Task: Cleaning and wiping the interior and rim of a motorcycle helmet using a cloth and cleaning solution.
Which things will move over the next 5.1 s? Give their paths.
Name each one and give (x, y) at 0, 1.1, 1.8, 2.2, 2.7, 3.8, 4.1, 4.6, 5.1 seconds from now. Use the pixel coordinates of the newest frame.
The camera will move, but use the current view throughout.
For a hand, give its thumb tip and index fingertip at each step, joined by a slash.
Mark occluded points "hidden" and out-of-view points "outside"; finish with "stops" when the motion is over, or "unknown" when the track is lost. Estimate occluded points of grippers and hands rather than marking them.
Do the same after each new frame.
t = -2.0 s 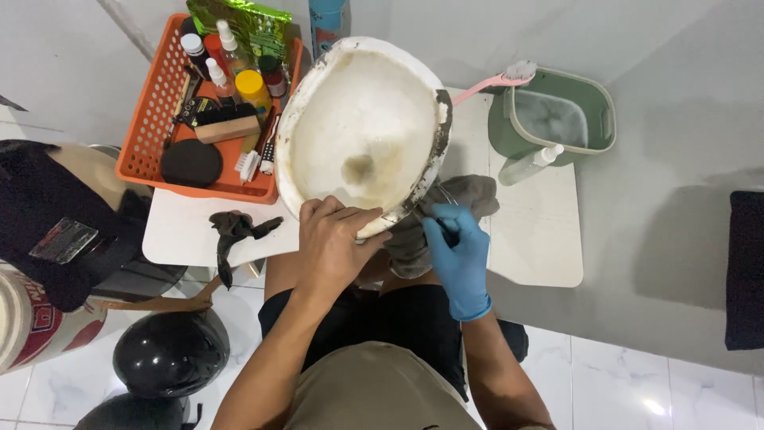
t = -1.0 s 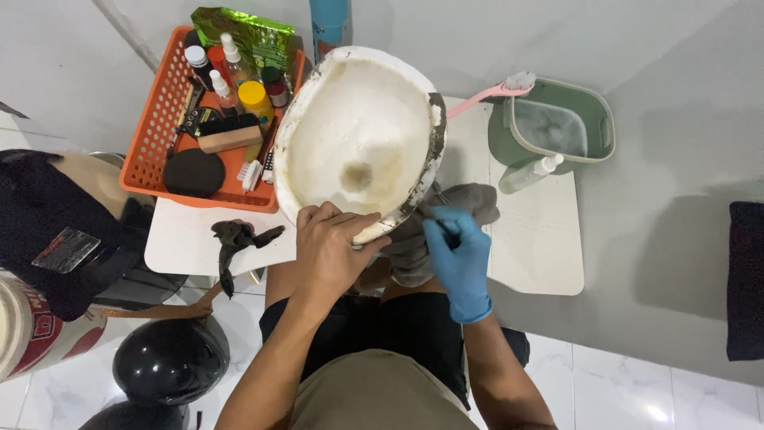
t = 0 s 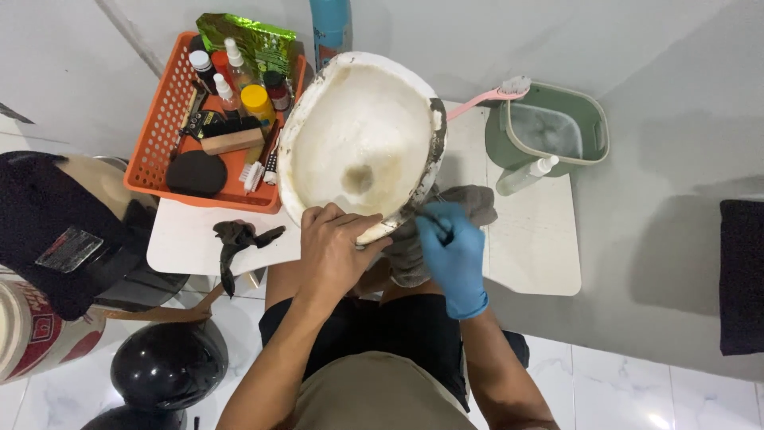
small black metal thread snips: (436, 223) (439, 225) (444, 221) (436, 230) (452, 223) (442, 219) (446, 215) (446, 227) (439, 229)
right hand: (422, 216)/(426, 218) (427, 215)/(428, 209) (433, 216)/(432, 209) (413, 218)/(417, 215) (435, 215)/(442, 230) (424, 216)/(427, 201) (430, 202)/(435, 188) (433, 215)/(439, 234) (420, 216)/(424, 230)

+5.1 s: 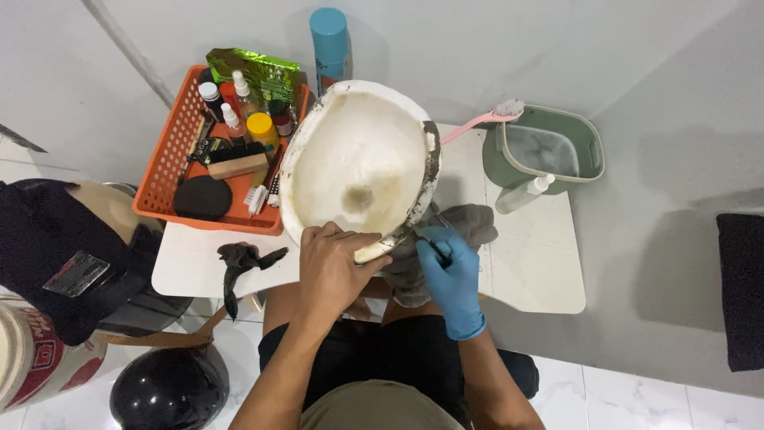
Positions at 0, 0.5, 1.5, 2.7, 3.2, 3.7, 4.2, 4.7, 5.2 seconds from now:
small black metal thread snips: (437, 246) (439, 245) (444, 240) (482, 233) stops
right hand: (418, 234)/(423, 248) (421, 237)/(426, 252) (429, 229)/(429, 222) (412, 234)/(414, 230) (410, 234)/(417, 231) (416, 188)/(397, 179) (412, 234)/(413, 234) (430, 212)/(414, 190) (409, 244)/(413, 244)

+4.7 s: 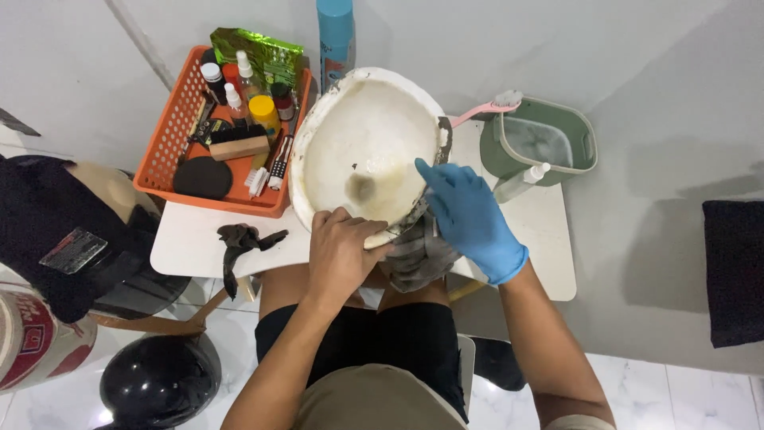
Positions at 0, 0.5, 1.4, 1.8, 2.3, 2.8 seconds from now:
left hand: (388, 249)/(384, 228) (386, 248)/(383, 227) (385, 248)/(383, 227) (390, 249)/(385, 230) (394, 249)/(386, 222) outside/(363, 389)
right hand: (432, 196)/(417, 174) (410, 226)/(415, 226) (412, 226)/(410, 221) (403, 227)/(411, 227) (435, 190)/(430, 183) (437, 231)/(440, 212)

